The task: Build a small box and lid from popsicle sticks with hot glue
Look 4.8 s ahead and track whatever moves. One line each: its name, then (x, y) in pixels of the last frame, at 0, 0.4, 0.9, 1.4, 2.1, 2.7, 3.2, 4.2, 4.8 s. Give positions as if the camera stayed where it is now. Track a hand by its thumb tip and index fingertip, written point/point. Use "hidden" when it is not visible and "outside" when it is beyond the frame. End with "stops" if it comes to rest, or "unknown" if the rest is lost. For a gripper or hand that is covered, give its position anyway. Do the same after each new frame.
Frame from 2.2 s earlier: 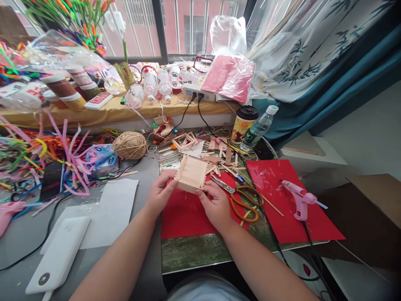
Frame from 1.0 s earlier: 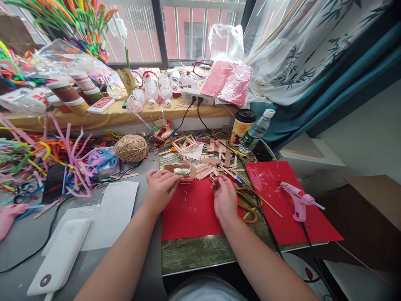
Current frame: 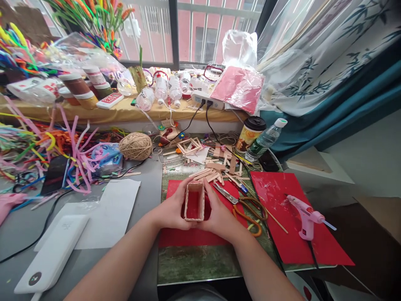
popsicle stick box: (194, 201) (194, 200) (192, 198) (196, 189) (201, 198) (198, 195) (192, 204) (184, 214) (187, 215)
left hand: (193, 224)/(191, 176) (195, 225)/(196, 180) (190, 212)/(191, 174) (187, 191)/(187, 175) (186, 189)/(191, 185) (180, 183)/(185, 181) (173, 187)/(184, 182) (171, 194)/(178, 182) (192, 237)/(202, 202)

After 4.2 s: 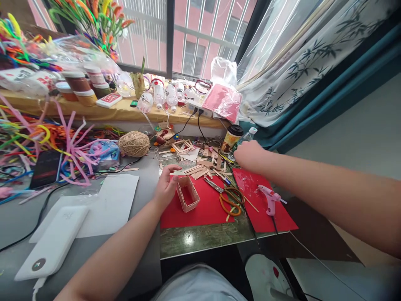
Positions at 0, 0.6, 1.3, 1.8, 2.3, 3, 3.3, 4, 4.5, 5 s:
popsicle stick box: (187, 193) (189, 196) (165, 165) (172, 170) (169, 166) (152, 177) (158, 167) (162, 168) (172, 174) (172, 171)
left hand: (178, 178)/(181, 170) (193, 211)/(201, 184) (149, 157)/(163, 158) (153, 159)/(167, 159) (152, 161)/(167, 160) (155, 167)/(165, 161) (153, 162)/(164, 159) (150, 160)/(164, 158) (157, 161)/(173, 161) (164, 160)/(168, 159)
right hand: (230, 161)/(240, 163) (270, 135)/(273, 146) (201, 187)/(198, 184) (187, 168)/(186, 164) (205, 168)/(206, 170) (182, 174)/(179, 175) (260, 141)/(260, 143) (240, 159)/(243, 163) (198, 179)/(195, 174) unknown

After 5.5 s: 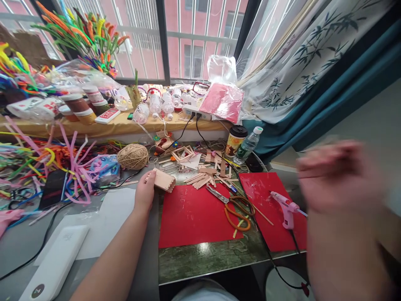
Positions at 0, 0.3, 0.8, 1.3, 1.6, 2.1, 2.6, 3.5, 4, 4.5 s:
popsicle stick box: (164, 181) (176, 170) (176, 170) (176, 170) (176, 170) (176, 170) (175, 170) (186, 190) (182, 191) (182, 195)
left hand: (155, 171)/(157, 171) (170, 190)/(165, 179) (202, 223)/(195, 230) (107, 172)/(109, 182) (162, 190)/(160, 183) (145, 184)/(143, 186) (168, 179)/(163, 172) (187, 207)/(194, 205) (186, 207)/(187, 205) (118, 180)/(122, 176)
right hand: (308, 151)/(305, 162) (205, 206)/(206, 214) (209, 220)/(201, 220) (259, 183)/(249, 185) (224, 209)/(219, 207) (254, 188)/(245, 194) (184, 188)/(186, 180) (232, 210)/(228, 204) (240, 213)/(235, 204) (213, 214)/(213, 207)

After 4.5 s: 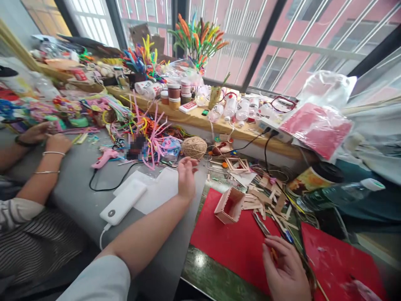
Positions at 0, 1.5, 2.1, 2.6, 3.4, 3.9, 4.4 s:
left hand: (188, 163)/(189, 161) (161, 159)/(173, 160) (179, 156)/(184, 161) (181, 157)/(180, 166) (182, 158)/(184, 159) stops
right hand: (263, 248)/(265, 240) (247, 235)/(243, 236) (249, 236)/(244, 242) (249, 233)/(247, 235) (246, 233)/(244, 236) stops

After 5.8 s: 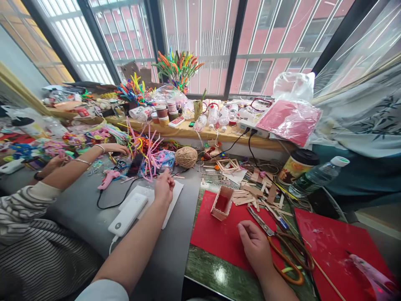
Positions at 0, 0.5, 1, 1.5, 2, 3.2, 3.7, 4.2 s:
black pen-shaped craft tool: hidden hidden hidden (126, 166) hidden (263, 234) (250, 229) (247, 226)
left hand: (169, 169)/(166, 177) (162, 181)/(162, 187) (167, 197)/(164, 196) (134, 170)/(141, 165) unknown
right hand: (240, 226)/(238, 230) (242, 232)/(239, 239) (239, 236)/(236, 236) (234, 239)/(232, 240) (236, 236)/(233, 237) (264, 243)/(263, 247) (250, 234)/(252, 240) (249, 234)/(253, 241)

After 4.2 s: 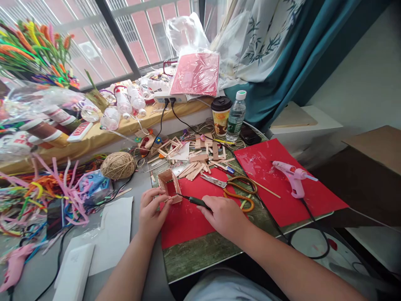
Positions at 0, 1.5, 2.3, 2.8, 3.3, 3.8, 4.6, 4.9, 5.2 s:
black pen-shaped craft tool: (198, 201) (194, 202) (193, 202) (193, 201) (192, 201) (192, 201) (192, 201) (185, 195) (191, 199)
right hand: (202, 207)/(207, 210) (200, 208)/(205, 208) (200, 208)/(204, 208) (199, 209)/(204, 208) (199, 208)/(204, 207) (196, 207)/(201, 207) (205, 212)/(203, 208) (190, 210)/(192, 209) (198, 205)/(198, 204)

